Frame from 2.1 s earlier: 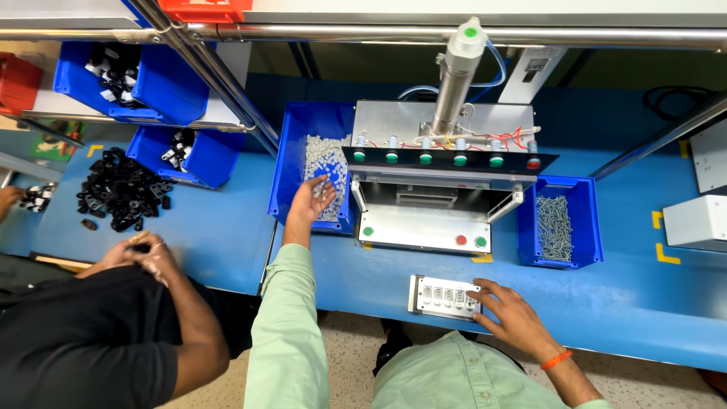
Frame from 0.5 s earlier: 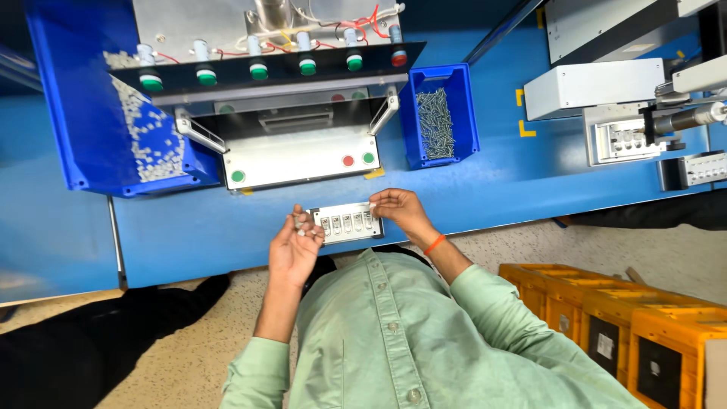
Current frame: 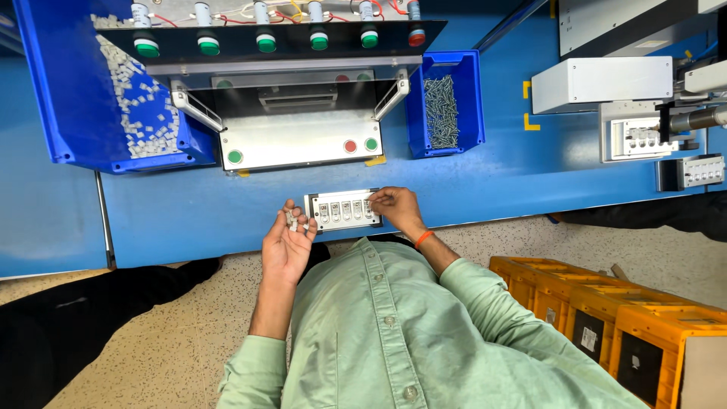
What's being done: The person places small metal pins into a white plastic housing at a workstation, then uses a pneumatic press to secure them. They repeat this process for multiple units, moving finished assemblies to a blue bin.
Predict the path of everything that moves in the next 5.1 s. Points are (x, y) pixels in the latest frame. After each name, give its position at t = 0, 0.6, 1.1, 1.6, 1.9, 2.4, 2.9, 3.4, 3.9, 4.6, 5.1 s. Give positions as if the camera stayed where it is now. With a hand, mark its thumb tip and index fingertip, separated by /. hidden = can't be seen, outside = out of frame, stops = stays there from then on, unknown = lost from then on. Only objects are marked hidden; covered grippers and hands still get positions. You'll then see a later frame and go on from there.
handful of small white plastic inserts: (295, 220) (309, 215) (324, 208) (319, 210) (306, 219) (309, 226) (315, 224) (323, 221) (308, 233) (319, 234) (317, 229)
left hand: (280, 211)/(290, 203) (293, 207)/(303, 199) (309, 197)/(321, 188) (307, 203)/(319, 195) (299, 210)/(313, 206) (299, 216)/(314, 208) (306, 214)/(321, 205) (315, 210)/(328, 200) (304, 213)/(312, 211) (309, 211)/(323, 209) (310, 207)/(325, 207)
right hand: (371, 205)/(370, 201) (374, 201)/(375, 196) (336, 219)/(334, 203) (361, 193)/(354, 187) (361, 202)/(358, 196) (359, 200)/(359, 195) (361, 199)/(359, 194) (327, 218)/(320, 210) (354, 204)/(353, 199) (340, 205)/(335, 192) (347, 199)/(345, 193)

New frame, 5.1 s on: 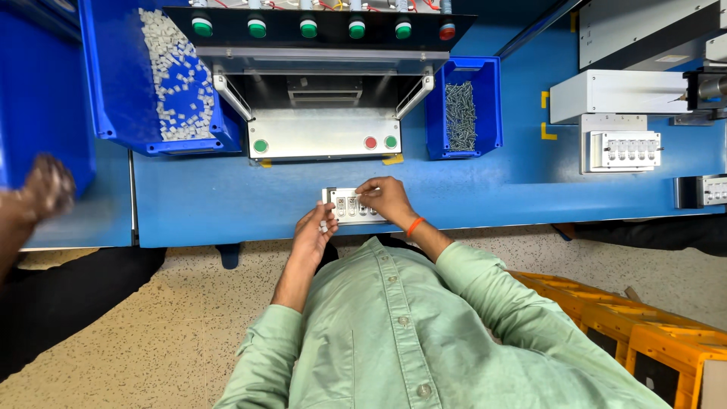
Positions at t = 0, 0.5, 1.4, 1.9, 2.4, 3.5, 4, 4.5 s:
handful of small white plastic inserts: (324, 226) (322, 231) (262, 157) hidden hidden hidden hidden hidden
handful of white plastic switch housings: hidden hidden hidden hidden hidden (395, 207) (342, 186) (351, 209)
left hand: (320, 203)/(334, 206) (319, 214)/(325, 213) (251, 139)/(257, 136) (300, 156)/(299, 154) (367, 213)/(365, 193) (400, 200)/(395, 184) (336, 183)/(349, 176) (337, 185)/(354, 180)
right hand: (358, 200)/(356, 194) (366, 198)/(366, 193) (383, 192)/(382, 185) (385, 200)/(386, 197) (374, 199)/(377, 194) (412, 200)/(414, 186) (400, 199)/(401, 182) (357, 211)/(355, 192)

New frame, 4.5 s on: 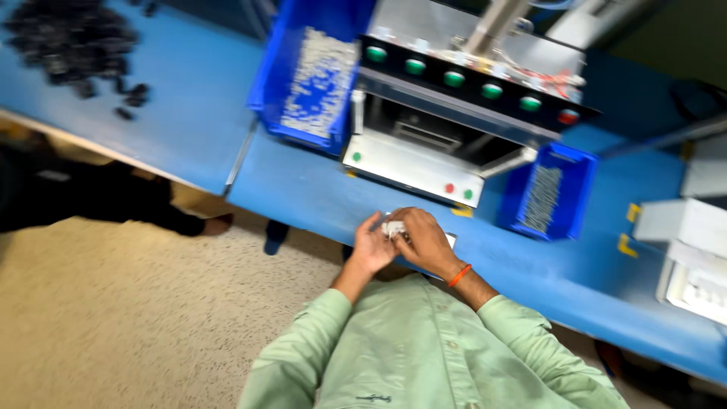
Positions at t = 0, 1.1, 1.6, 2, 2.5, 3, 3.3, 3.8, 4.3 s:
five-slot metal fixture plate: hidden (426, 250) (589, 204) (584, 154) (644, 214) stops
handful of white plastic switch housings: (393, 229) hidden hidden hidden hidden outside stops
handful of small metal pins: hidden hidden hidden hidden hidden hidden hidden (355, 147) (394, 196)
left hand: (376, 213)/(393, 212) (284, 219)/(273, 216) (353, 271)/(344, 265) (378, 267)/(370, 258) (451, 203)/(449, 158) (340, 160)/(331, 139) (351, 154)/(350, 146) (349, 138)/(357, 141) (397, 187)/(406, 185)
right hand: (396, 235)/(399, 217) (388, 275)/(381, 238) (509, 240)/(497, 219) (499, 174)/(496, 165) (512, 224)/(510, 198) (548, 271)/(543, 239) (493, 270)/(504, 251) (477, 278)/(481, 268) (466, 239)/(468, 223)

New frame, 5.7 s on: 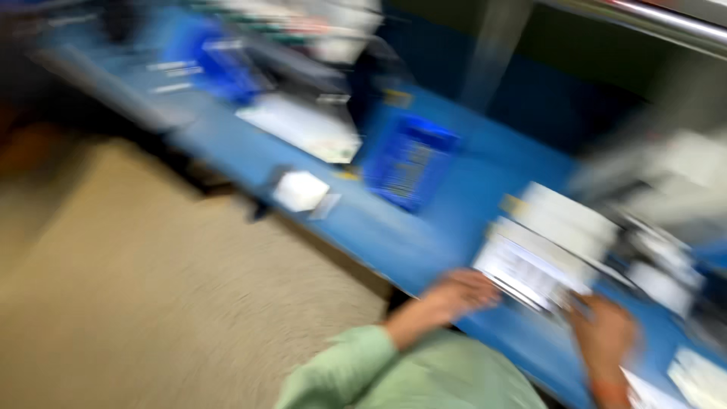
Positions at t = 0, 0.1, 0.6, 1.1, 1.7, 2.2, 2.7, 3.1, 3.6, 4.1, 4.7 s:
handful of small metal pins: hidden hidden hidden hidden (434, 296) (430, 285) (404, 278) (400, 279) (422, 290) (396, 280) (395, 275)
left hand: (481, 291)/(488, 279) (557, 290)/(570, 284) (641, 237)/(652, 234) (550, 344)/(564, 334) (439, 287)/(452, 283) (424, 278)/(437, 277) (405, 272)/(415, 283) (406, 280)/(411, 283) (417, 296)/(418, 300) (396, 285)/(407, 277) (409, 285)/(407, 273)
right hand: (556, 315)/(565, 308) (582, 319)/(593, 313) unknown

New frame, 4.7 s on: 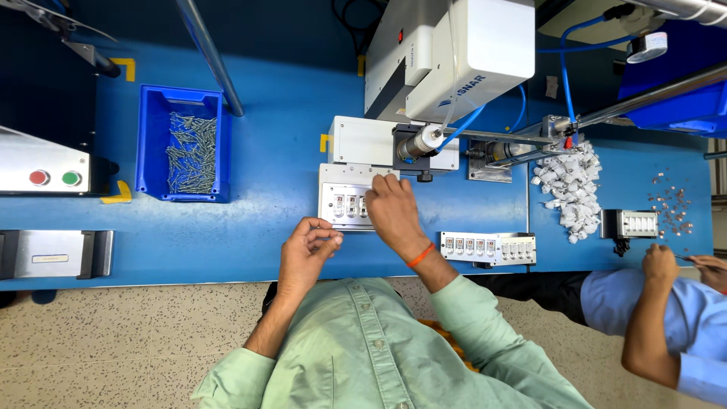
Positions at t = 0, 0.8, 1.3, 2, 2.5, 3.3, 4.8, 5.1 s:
handful of small metal pins: (320, 239) (350, 233) hidden hidden hidden hidden hidden hidden
handful of small metal pins: hidden hidden hidden (225, 158) (269, 205) (329, 257) (246, 216) (208, 185)
left hand: (339, 238)/(329, 227) (348, 238)/(343, 220) (232, 164)/(230, 152) (228, 158)/(225, 147) (268, 208)/(268, 197) (330, 255)/(338, 247) (252, 218)/(251, 210) (215, 187)/(207, 177)
right hand: (372, 201)/(375, 202) (357, 241)/(354, 231) (376, 210)/(377, 202) (380, 220)/(384, 209) (344, 241)/(346, 227) (339, 263)/(335, 255) (344, 210)/(344, 203) (339, 208)/(339, 202)

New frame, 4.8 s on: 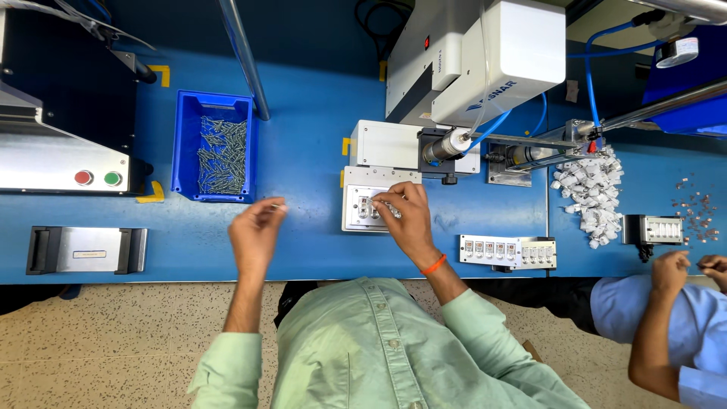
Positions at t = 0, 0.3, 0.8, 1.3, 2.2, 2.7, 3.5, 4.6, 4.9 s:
five-slot metal fixture plate: (382, 208) (382, 208) (382, 208) (382, 208) (394, 195) (309, 186) (198, 167) stops
five-slot metal fixture plate: (490, 250) (490, 250) (490, 250) (490, 250) (490, 250) (490, 250) (490, 250) (343, 200) (332, 197)
handful of small metal pins: (278, 208) (242, 177) hidden hidden hidden hidden hidden hidden hidden
left hand: (284, 210)/(282, 203) (249, 180)/(242, 170) (252, 178)/(241, 162) (281, 242)/(283, 234) (304, 267)/(294, 223) (305, 275)/(297, 227) (287, 278)/(274, 239) (325, 234)/(301, 203) (322, 243)/(303, 207)
right hand: (374, 205)/(375, 199) (367, 205)/(368, 199) (374, 204)/(374, 198) (373, 199)/(374, 193) (385, 204)/(394, 176) (339, 204)/(344, 159) (311, 245)/(308, 238) (333, 222)/(326, 181) (331, 221)/(325, 176)

